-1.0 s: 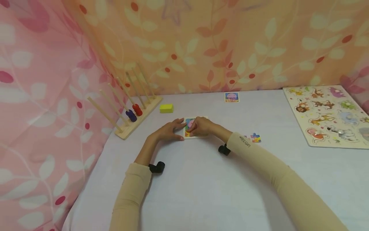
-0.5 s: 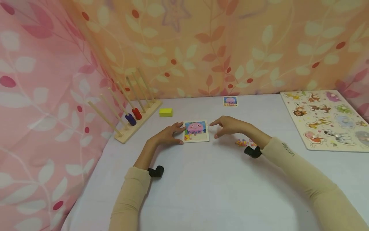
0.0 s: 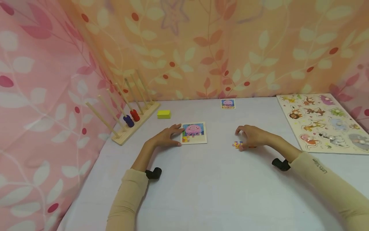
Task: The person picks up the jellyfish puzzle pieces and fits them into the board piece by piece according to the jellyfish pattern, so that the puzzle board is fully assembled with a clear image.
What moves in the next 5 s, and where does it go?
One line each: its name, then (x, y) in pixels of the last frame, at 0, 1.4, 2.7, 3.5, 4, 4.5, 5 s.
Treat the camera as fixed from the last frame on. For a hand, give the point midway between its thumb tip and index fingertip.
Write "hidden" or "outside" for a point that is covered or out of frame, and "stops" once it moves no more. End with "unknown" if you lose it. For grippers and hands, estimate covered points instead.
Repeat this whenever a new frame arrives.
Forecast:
orange and pink jigsaw piece: (237, 145) (218, 135) (192, 139) stops
right hand: (238, 143) (221, 135) (191, 138) (202, 137) (247, 138) (252, 144) (253, 144)

